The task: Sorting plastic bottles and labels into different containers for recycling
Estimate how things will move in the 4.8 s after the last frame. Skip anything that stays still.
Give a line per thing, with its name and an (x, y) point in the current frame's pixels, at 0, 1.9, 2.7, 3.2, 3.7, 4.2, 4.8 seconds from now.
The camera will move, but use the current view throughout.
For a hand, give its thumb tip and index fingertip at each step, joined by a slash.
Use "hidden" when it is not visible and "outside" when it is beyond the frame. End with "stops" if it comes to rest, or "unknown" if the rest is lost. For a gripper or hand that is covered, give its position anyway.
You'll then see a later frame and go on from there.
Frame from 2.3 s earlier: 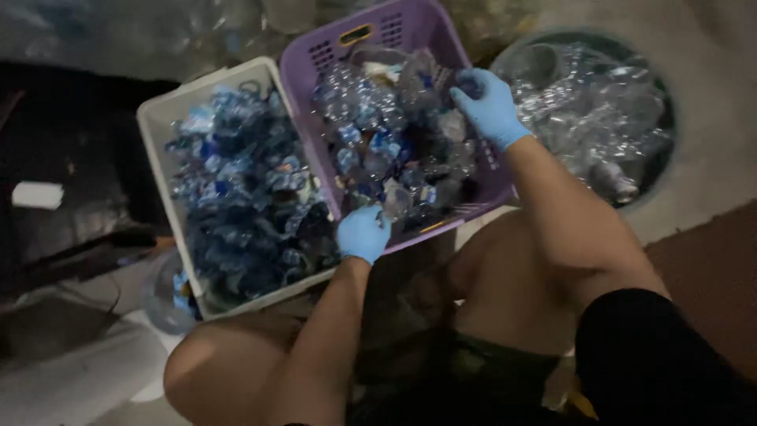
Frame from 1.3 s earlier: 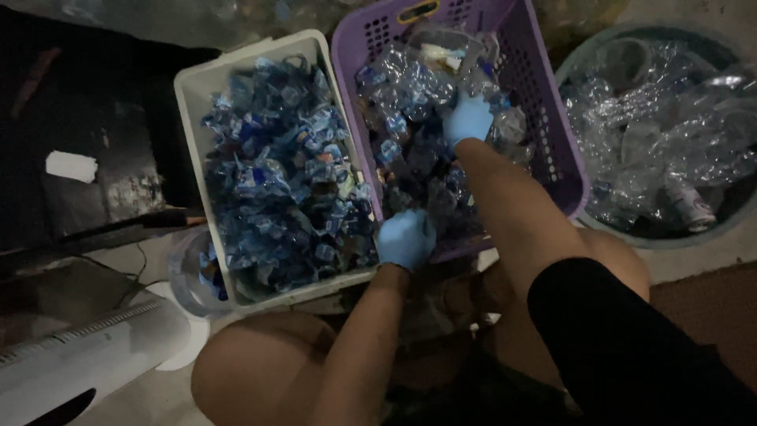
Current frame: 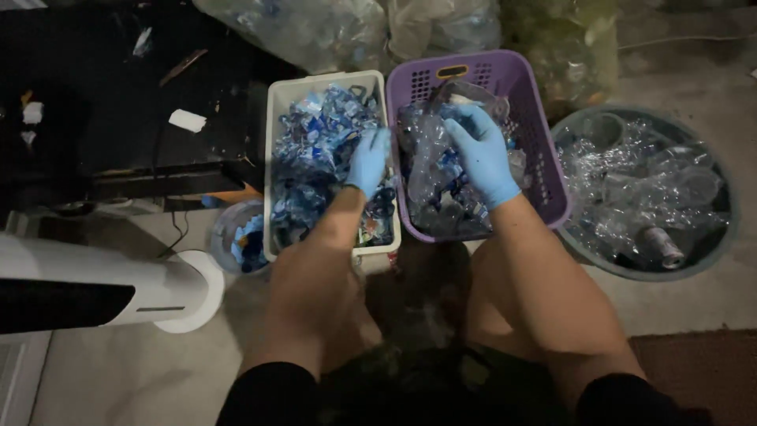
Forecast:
clear crumpled plastic bottle: (428, 160) (370, 149) (376, 168) (379, 152) (382, 134) (545, 82) (655, 141)
left hand: (386, 148)/(389, 136) (346, 114)/(371, 101) (355, 146)/(347, 145) (352, 151)/(355, 158) (379, 121)/(367, 113) (433, 227)/(431, 214) (447, 217)/(442, 212)
right hand: (446, 119)/(450, 107) (369, 182)/(362, 167) (378, 199)/(379, 189) (373, 198)/(375, 196) (393, 168)/(405, 154) (526, 112)/(549, 105) (637, 151)/(644, 163)

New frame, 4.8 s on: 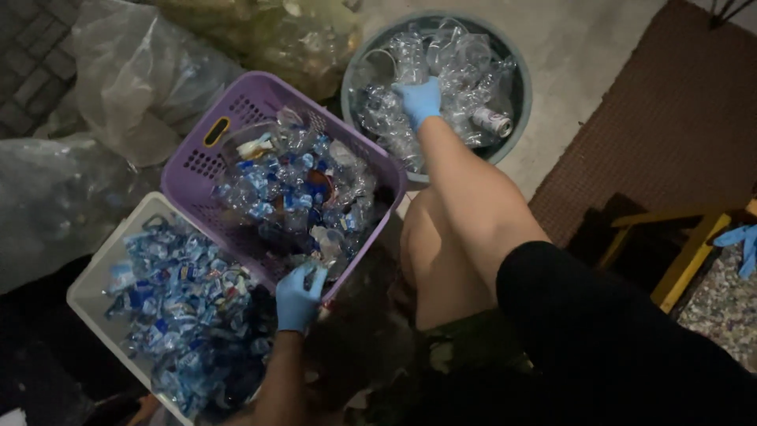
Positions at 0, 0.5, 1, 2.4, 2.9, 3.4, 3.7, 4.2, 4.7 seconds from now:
clear plastic bottle with blue neck ring: hidden hidden (264, 177) (247, 184) (227, 181) (213, 212) (221, 241) (229, 267) (248, 240)
blue plastic bottle label: hidden hidden hidden (264, 192) (250, 170) (232, 198) (222, 235) (212, 250) (239, 218)
left hand: (322, 272)/(316, 271) (315, 262)/(313, 264) (311, 265)/(315, 277) (313, 267)/(313, 274) (308, 265)/(310, 272) (299, 254)/(303, 251) (187, 267)/(201, 258) (232, 269)/(229, 262) (277, 279)/(253, 262)
right hand: (407, 84)/(423, 81) (395, 88)/(436, 82) (324, 109)/(329, 100) (265, 205)/(272, 189) (257, 175)/(258, 162) (246, 205)/(255, 193) (230, 238)/(234, 219) (183, 224)/(200, 216) (208, 199)/(224, 200)

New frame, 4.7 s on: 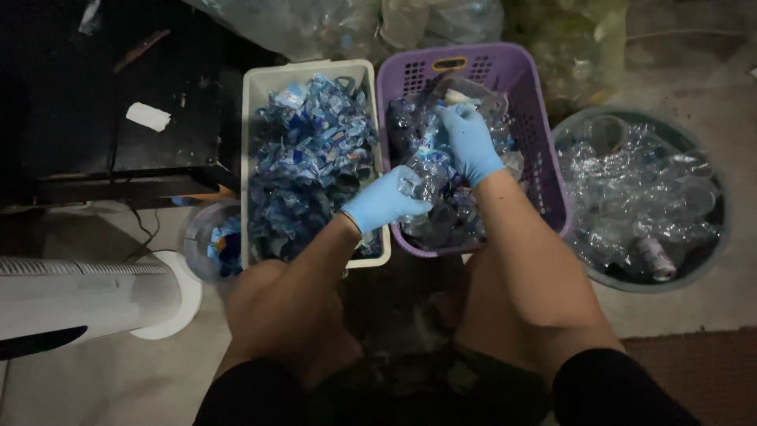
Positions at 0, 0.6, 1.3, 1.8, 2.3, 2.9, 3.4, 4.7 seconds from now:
clear plastic bottle with blue neck ring: (431, 166) (413, 194) (334, 173) (347, 168) (337, 152) (327, 153) (327, 150) (323, 148)
dark-handled scissors: hidden hidden (380, 224) (384, 199) (423, 189) (366, 208) (367, 207) (409, 188)
blue plastic bottle label: (435, 144) (414, 174) (337, 155) (341, 145) (334, 145) (318, 142) (322, 136) (314, 138)
left hand: (430, 212)/(418, 183) (401, 180)/(409, 178) (322, 155)/(329, 138) (327, 140)/(332, 133) (313, 138)/(314, 132) (301, 135)/(299, 127) (299, 133)/(296, 125) (266, 132)/(285, 118)
right hand: (434, 112)/(439, 122) (412, 133)/(419, 135) (384, 222)/(373, 219) (391, 207)/(391, 213) (444, 198)/(435, 187) (370, 220)/(359, 217) (368, 216)/(362, 214) (414, 186)/(400, 173)

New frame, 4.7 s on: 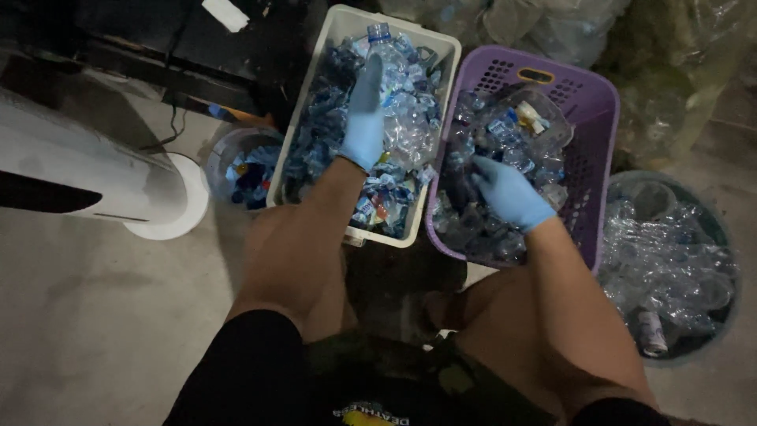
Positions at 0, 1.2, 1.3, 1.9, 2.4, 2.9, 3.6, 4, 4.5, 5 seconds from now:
clear plastic bottle with blue neck ring: (400, 104) (417, 138) (421, 135) (466, 133) (473, 129) (481, 131) (470, 131) (472, 125) (480, 118) (465, 118)
blue plastic bottle label: (399, 90) (423, 120) (430, 114) (466, 120) (473, 118) (478, 118) (447, 117) (443, 126) (441, 117) (428, 113)
left hand: (360, 64)/(375, 58) (434, 99)/(416, 85) (434, 97)/(428, 88) (457, 118)/(449, 87) (463, 131)/(463, 119) (467, 132)/(463, 120) (434, 106)/(428, 109) (424, 106)/(432, 105) (452, 124)/(446, 112) (443, 119)/(437, 106)
right hand: (475, 175)/(464, 158) (443, 152)/(436, 142) (455, 140)/(455, 120) (459, 142)/(482, 101) (473, 132)/(494, 101) (479, 131)/(499, 101) (476, 136)/(494, 105) (457, 154)/(470, 118) (467, 138)/(494, 103) (462, 137)/(494, 100)

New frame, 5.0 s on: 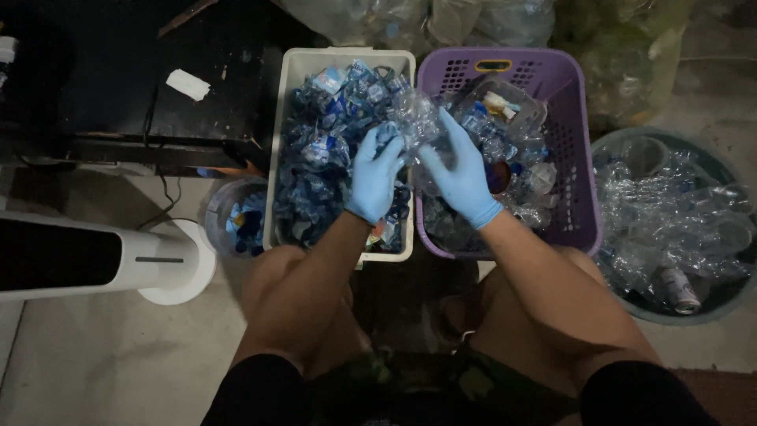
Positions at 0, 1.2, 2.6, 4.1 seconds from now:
clear plastic bottle with blue neck ring: (419, 133) (442, 133) (406, 184) (402, 149)
blue plastic bottle label: (388, 134) (348, 132) hidden hidden
left hand: (403, 136)/(395, 125) (355, 145)/(344, 124) (416, 134)/(415, 146) (361, 112)/(383, 102)
right hand: (420, 151)/(442, 109) (422, 162)/(443, 144) (395, 203)/(389, 197) (398, 176)/(396, 180)

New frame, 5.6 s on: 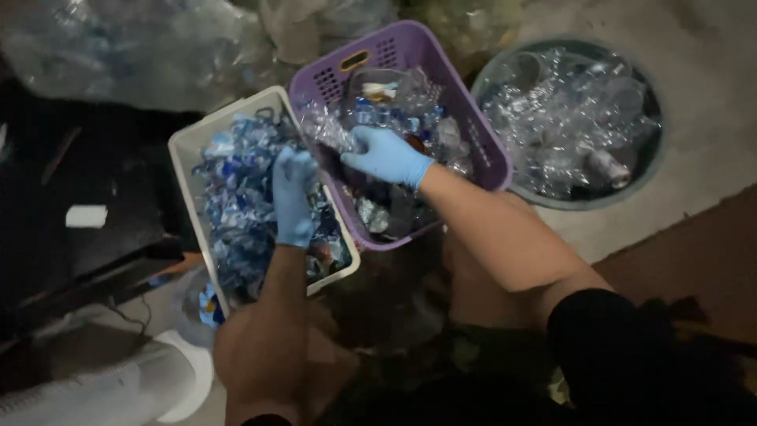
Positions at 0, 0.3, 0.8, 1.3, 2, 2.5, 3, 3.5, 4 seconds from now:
clear plastic bottle with blue neck ring: (329, 130) (408, 70) (589, 58) (611, 159) (578, 142) hidden hidden hidden hidden
left hand: (301, 162)/(289, 148) (365, 197)/(369, 194) (395, 230)/(387, 229) (385, 205)/(381, 213) (388, 204)/(386, 213) (386, 205)/(384, 210) (390, 205)/(386, 216) (395, 213)/(389, 221) (390, 204)/(387, 219)
right hand: (346, 160)/(358, 149) (411, 98)/(423, 85) (572, 68)/(566, 75) (572, 166)/(573, 166) (571, 156)/(568, 157) (557, 68)/(586, 53) (398, 160)/(395, 146) (354, 173)/(361, 161) (356, 161)/(359, 158)

